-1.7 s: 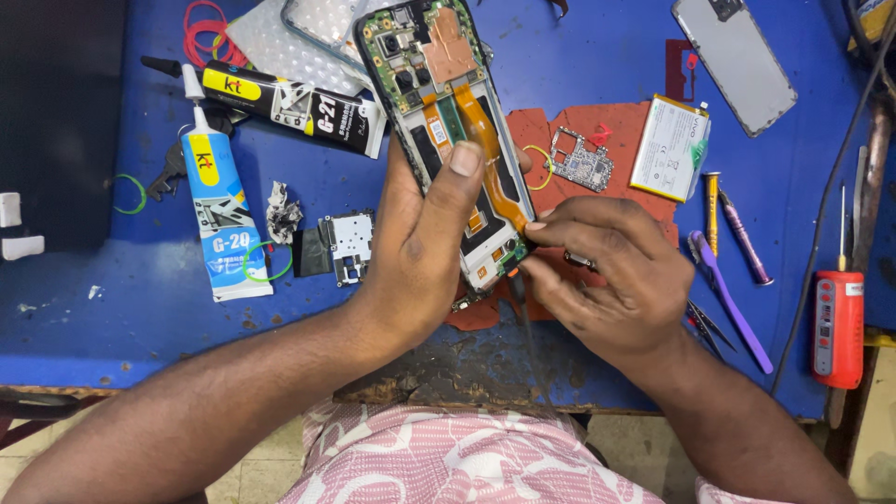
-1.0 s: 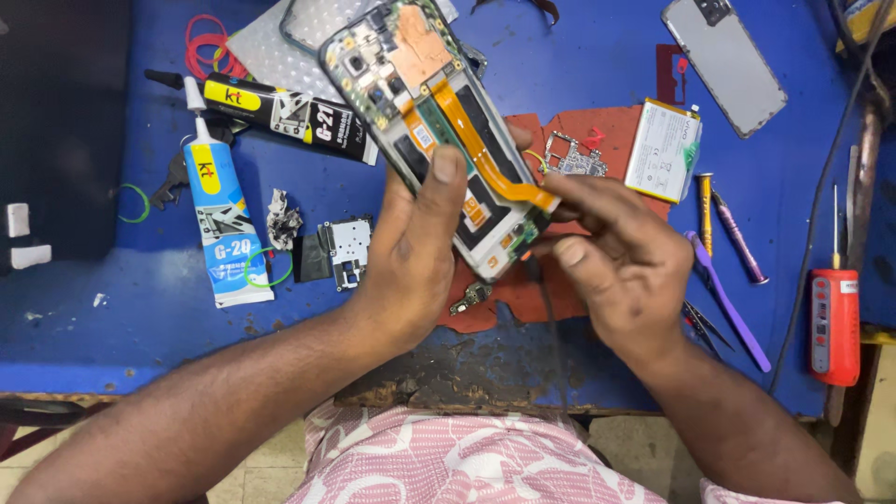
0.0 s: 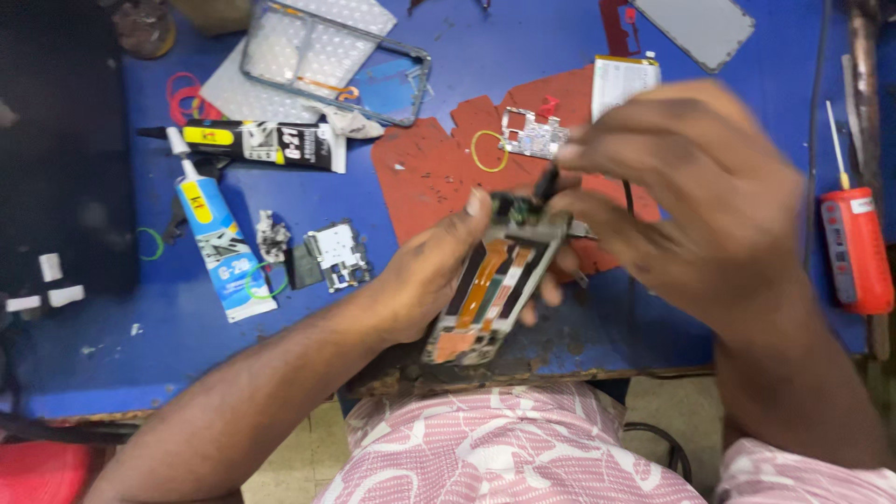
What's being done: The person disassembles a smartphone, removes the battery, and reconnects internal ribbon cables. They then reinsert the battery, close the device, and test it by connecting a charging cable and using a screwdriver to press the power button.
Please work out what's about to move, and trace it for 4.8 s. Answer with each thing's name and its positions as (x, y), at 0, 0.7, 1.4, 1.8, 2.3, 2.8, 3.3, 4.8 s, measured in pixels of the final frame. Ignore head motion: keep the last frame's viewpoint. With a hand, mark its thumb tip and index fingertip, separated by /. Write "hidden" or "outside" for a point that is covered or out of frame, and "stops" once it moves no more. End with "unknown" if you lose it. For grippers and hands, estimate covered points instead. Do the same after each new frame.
opened smartphone: (493, 283) (495, 240) (486, 235) (485, 233) (484, 235) (486, 234) (489, 235) (479, 234)
black charging cable: (549, 179) (525, 45) (519, 57) (518, 57) (518, 57) (521, 56) (526, 57) (513, 59)
left hand: (475, 192)/(573, 220) (426, 174)/(526, 144) (429, 184)/(517, 141) (430, 189)/(516, 137) (435, 190)/(518, 139) (435, 186)/(520, 141) (439, 191)/(523, 141) (430, 185)/(521, 142)
right hand: (564, 206)/(581, 159) (509, 241)/(531, 220) (489, 236)/(493, 201) stops

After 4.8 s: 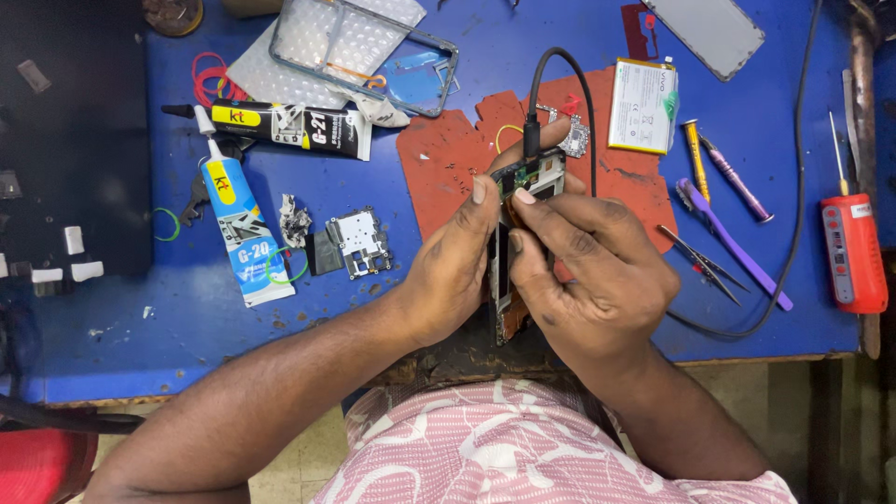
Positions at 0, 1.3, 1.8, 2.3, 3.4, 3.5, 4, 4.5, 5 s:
opened smartphone: (514, 227) (517, 222) (515, 223) (514, 253) (493, 274) (489, 270) (497, 267) (493, 274) (495, 289)
black charging cable: (560, 52) (569, 55) (575, 58) (583, 49) (571, 62) (581, 59) (620, 60) (628, 60) (645, 69)
left hand: (473, 176)/(556, 137) (487, 188)/(557, 145) (489, 190)/(556, 142) (482, 169)/(559, 145) (488, 169)/(543, 141) (477, 165)/(539, 147) (497, 190)/(513, 208) (498, 191)/(513, 212) (509, 206)/(516, 229)
right hand: (525, 230)/(530, 194) (519, 241)/(522, 198) (512, 244)/(517, 202) (550, 235)/(546, 196) (544, 249)/(526, 229) (540, 252)/(529, 230) (560, 253)/(541, 239) (561, 252)/(540, 241) (549, 247)/(534, 239)

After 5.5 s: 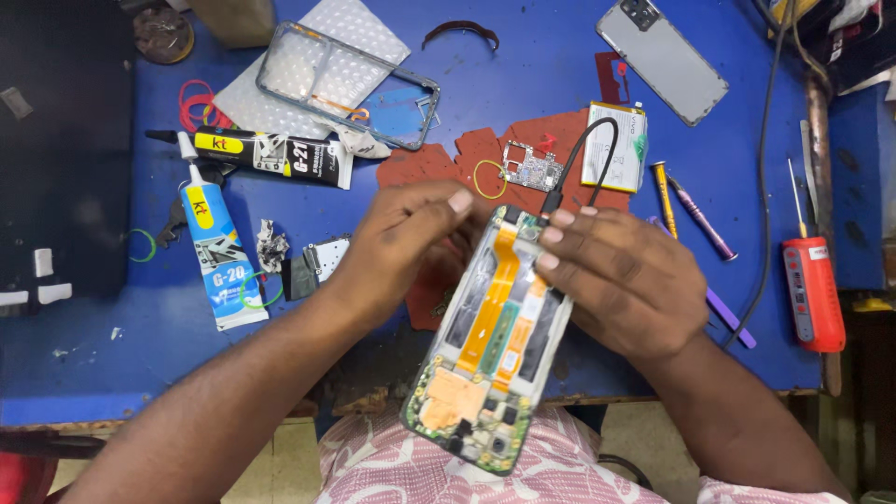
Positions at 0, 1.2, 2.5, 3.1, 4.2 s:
opened smartphone: (493, 340) (500, 116) (592, 153) (676, 123) (420, 169)
black charging cable: (602, 122) (587, 277) hidden (593, 265) (671, 214)
left hand: (467, 214)/(491, 224) (481, 222)/(476, 198) (493, 241)/(490, 215) (458, 323)/(455, 294) (473, 225)/(466, 128)
right hand: (539, 262)/(544, 251) (597, 199)/(598, 160) (548, 235)/(558, 220) (609, 206)/(626, 177) (500, 268)/(507, 245)

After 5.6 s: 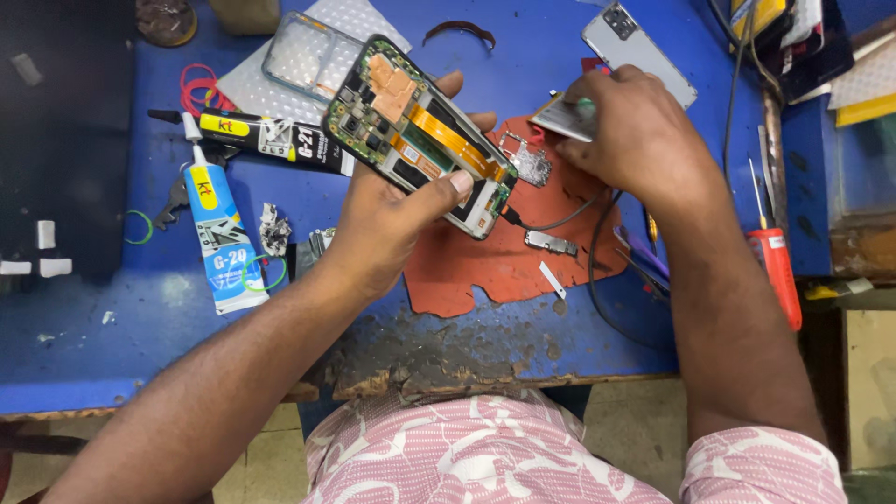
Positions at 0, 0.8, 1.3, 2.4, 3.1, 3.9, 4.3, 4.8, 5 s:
opened smartphone: (420, 137) (437, 147) (437, 161) (450, 165) (439, 153) (535, 125) (571, 111) (599, 103) (612, 98)
white phone battery: (567, 118) (490, 164) (477, 181) (483, 191) (475, 180) hidden hidden hidden hidden
black charging cable: (588, 207) (554, 221) (539, 223) (618, 171) (619, 175) (584, 260) (586, 289) stops
left hand: (466, 179)/(449, 81) (491, 227)/(449, 85) (479, 232)/(460, 99) (468, 240)/(459, 99) (454, 245)/(442, 91) (459, 181)/(446, 83) (444, 170)/(436, 72) (373, 47)/(370, 35) (396, 84)/(401, 51)
right hand: (562, 154)/(577, 92) (479, 220)/(499, 128) (467, 237)/(473, 138) (480, 241)/(465, 134) (453, 235)/(460, 143) (584, 157)/(529, 89) (653, 110)/(541, 111) (686, 94)/(572, 97) (696, 88)/(585, 92)

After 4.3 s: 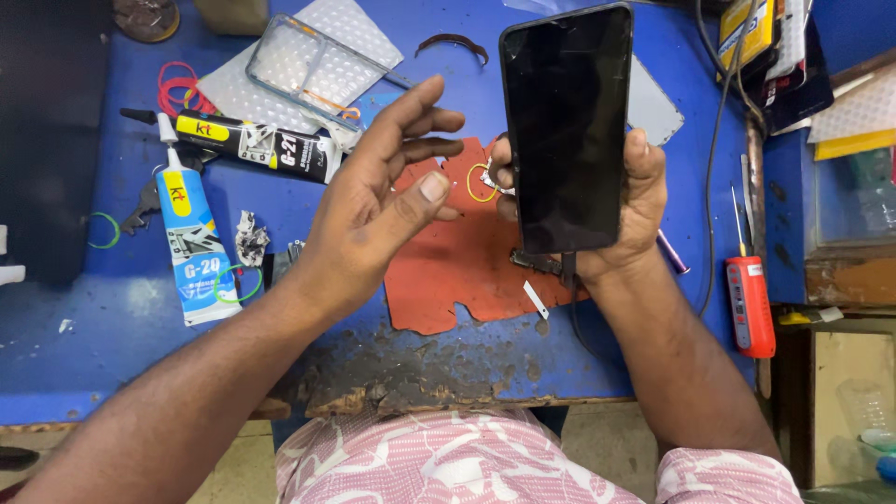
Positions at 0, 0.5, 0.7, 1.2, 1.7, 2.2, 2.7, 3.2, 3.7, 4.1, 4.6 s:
opened smartphone: (567, 129) (594, 122) (607, 118) (609, 114) (614, 112) (613, 111) (610, 112) (608, 113) (607, 110) stops
black charging cable: (574, 308) (568, 312) (572, 309) (573, 301) (575, 299) (579, 291) (584, 293) stops
left hand: (438, 183)/(433, 81) (371, 52)/(369, 39) (392, 91)/(399, 57) (398, 115)/(401, 72) (395, 116)/(400, 69) (401, 113)/(408, 72) (406, 122)/(413, 71) (405, 126)/(416, 75) (411, 129)/(424, 80) (419, 132)/(433, 84) (422, 133)/(435, 85)
right hand: (649, 134)/(536, 127) (679, 120)/(567, 115) (689, 115)/(580, 111) (692, 123)/(585, 107) (694, 124)/(585, 107) (693, 123)/(583, 105) (691, 123)/(596, 65) (688, 123)/(579, 97) (689, 119)/(571, 102) (691, 117)/(572, 103) (687, 114)/(566, 93)

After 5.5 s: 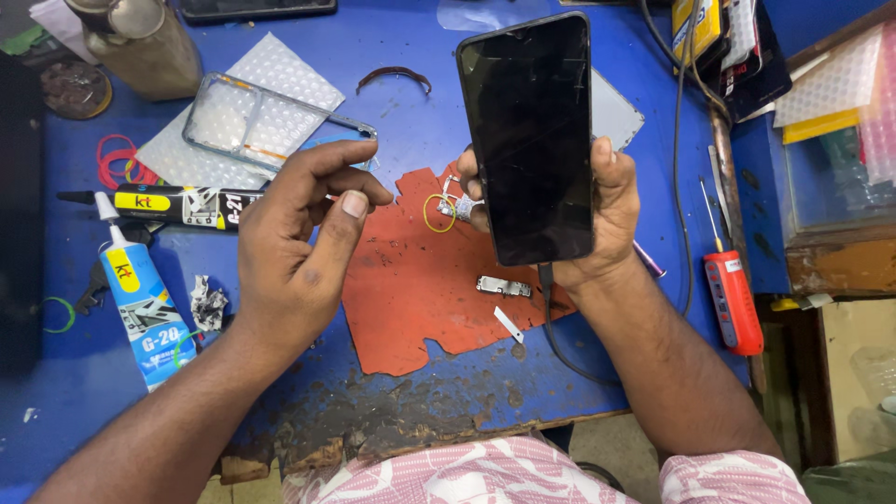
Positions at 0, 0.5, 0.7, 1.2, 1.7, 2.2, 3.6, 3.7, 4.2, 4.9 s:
opened smartphone: (532, 140) (531, 140) (530, 140) (507, 160) (404, 206) (396, 217) (388, 208) (388, 209) (372, 203) (376, 193)
white phone battery: hidden hidden hidden hidden (428, 224) (427, 235) (420, 221) (420, 221) (406, 215) (407, 201)
black charging cable: (550, 333) (551, 335) (551, 335) (543, 314) (584, 241) (580, 239) (600, 232) (600, 233) (603, 224) (544, 301)
left hand: (355, 197)/(365, 148) (358, 199)/(368, 151) (358, 198)/(368, 151) (382, 218)/(389, 158) (429, 258)/(442, 209) (418, 256)/(403, 164) (410, 239)/(384, 144) (408, 238)/(384, 142) (382, 225)/(364, 130) (355, 203)/(347, 114)
right hand: (614, 141)/(497, 127) (612, 141)/(497, 129) (612, 142)/(496, 131) (565, 198)/(496, 124) (415, 258)/(425, 172) (433, 283)/(407, 200) (433, 275)/(423, 219) (433, 276)/(421, 220) (457, 241)/(449, 202) (490, 229)/(485, 205)

